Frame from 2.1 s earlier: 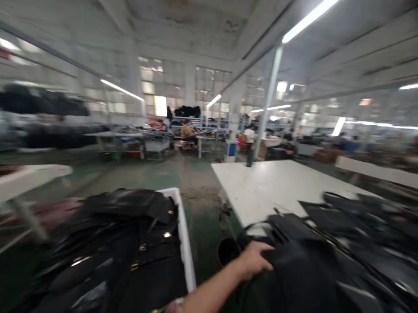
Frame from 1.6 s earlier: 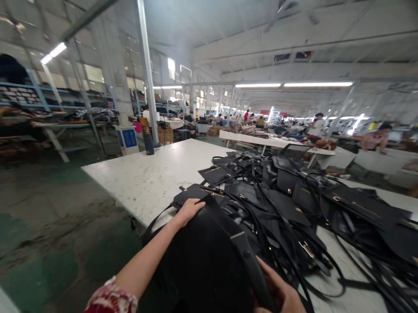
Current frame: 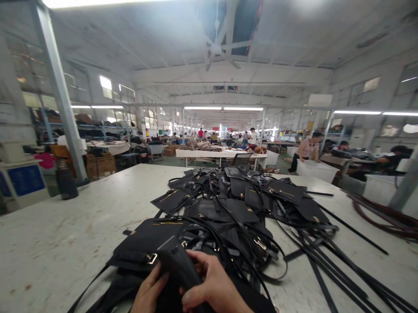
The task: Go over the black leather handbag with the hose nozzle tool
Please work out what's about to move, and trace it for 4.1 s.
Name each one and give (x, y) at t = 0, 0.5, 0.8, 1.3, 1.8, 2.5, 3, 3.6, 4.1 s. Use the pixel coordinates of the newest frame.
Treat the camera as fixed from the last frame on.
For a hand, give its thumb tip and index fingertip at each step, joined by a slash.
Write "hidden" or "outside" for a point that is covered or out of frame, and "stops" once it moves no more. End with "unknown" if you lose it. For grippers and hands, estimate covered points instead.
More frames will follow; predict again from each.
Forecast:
black leather handbag: (180, 291) outside outside outside outside outside outside outside outside
black hose nozzle tool: (185, 274) (250, 283) outside outside outside outside outside outside outside
left hand: (171, 270)/(173, 258) outside/(196, 287) outside/(203, 298) outside outside outside outside outside outside
right hand: (179, 312)/(179, 254) (240, 294)/(242, 253) outside/(253, 288) outside/(226, 295) outside outside/(216, 308) outside/(227, 312) outside/(233, 311) outside/(231, 307)

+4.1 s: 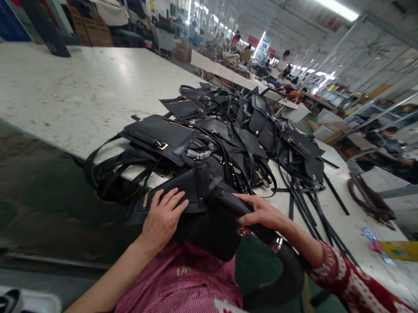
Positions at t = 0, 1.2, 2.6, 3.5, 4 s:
black leather handbag: (189, 216) (192, 218) (206, 213) stops
black hose nozzle tool: (236, 210) (243, 226) (254, 223) (256, 225) (247, 220)
left hand: (179, 209)/(189, 202) (203, 209)/(208, 207) (215, 185)/(218, 181) stops
right hand: (242, 224)/(227, 198) (238, 236)/(232, 205) (248, 230)/(250, 202) (251, 236)/(252, 205) (245, 238)/(244, 203)

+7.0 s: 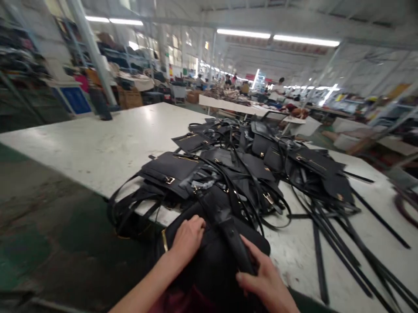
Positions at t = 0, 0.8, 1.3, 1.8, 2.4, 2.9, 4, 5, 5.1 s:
black leather handbag: (209, 252) (209, 254) (210, 254) (207, 250) (204, 254) (195, 259) (214, 245) (190, 89) (207, 161)
black hose nozzle tool: (240, 252) (244, 256) (243, 257) (251, 257) (232, 267) (218, 242) (241, 285) (314, 280) (312, 282)
left hand: (201, 228)/(205, 230) (211, 224)/(215, 229) (211, 227)/(212, 232) (165, 238)/(157, 221) (195, 237)/(200, 218) (178, 243)/(179, 213) (198, 219)/(196, 202) (195, 52)/(190, 26) (223, 129)/(225, 106)
right hand: (241, 279)/(239, 239) (244, 272)/(242, 232) (243, 273)/(242, 232) (248, 274)/(247, 231) (235, 295)/(226, 246) (212, 254)/(214, 219) (238, 312)/(231, 252) (313, 312)/(322, 266) outside/(319, 268)

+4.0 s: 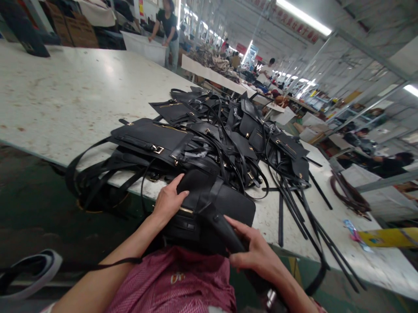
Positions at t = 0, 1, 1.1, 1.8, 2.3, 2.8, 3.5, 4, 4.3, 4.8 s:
black leather handbag: (202, 213) outside (224, 114) (203, 179) (197, 196) (198, 196) (197, 193) (196, 198) stops
black hose nozzle tool: (232, 242) (291, 231) (289, 233) (259, 226) (241, 182) (238, 165) (227, 169) (227, 180) (224, 185) (228, 183)
right hand: (229, 262)/(221, 217) (294, 252)/(294, 222) (291, 254)/(291, 223) (257, 234)/(255, 206) (235, 183)/(234, 162) (232, 160)/(231, 146) (221, 170)/(216, 153) (223, 178)/(221, 159) (218, 184)/(214, 165) (220, 183)/(215, 166)

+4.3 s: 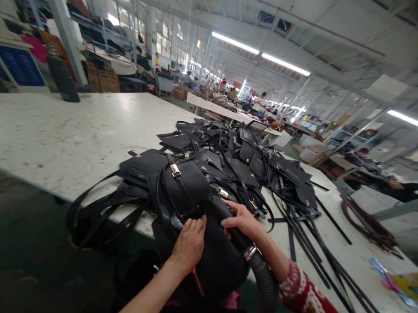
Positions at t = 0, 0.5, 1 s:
black hose nozzle tool: (229, 223) (232, 220) (247, 228)
left hand: (201, 234)/(208, 217) (202, 236)/(207, 218) (217, 193)/(224, 190)
right hand: (223, 223)/(218, 199) (224, 221)/(218, 200) (237, 233)/(245, 207)

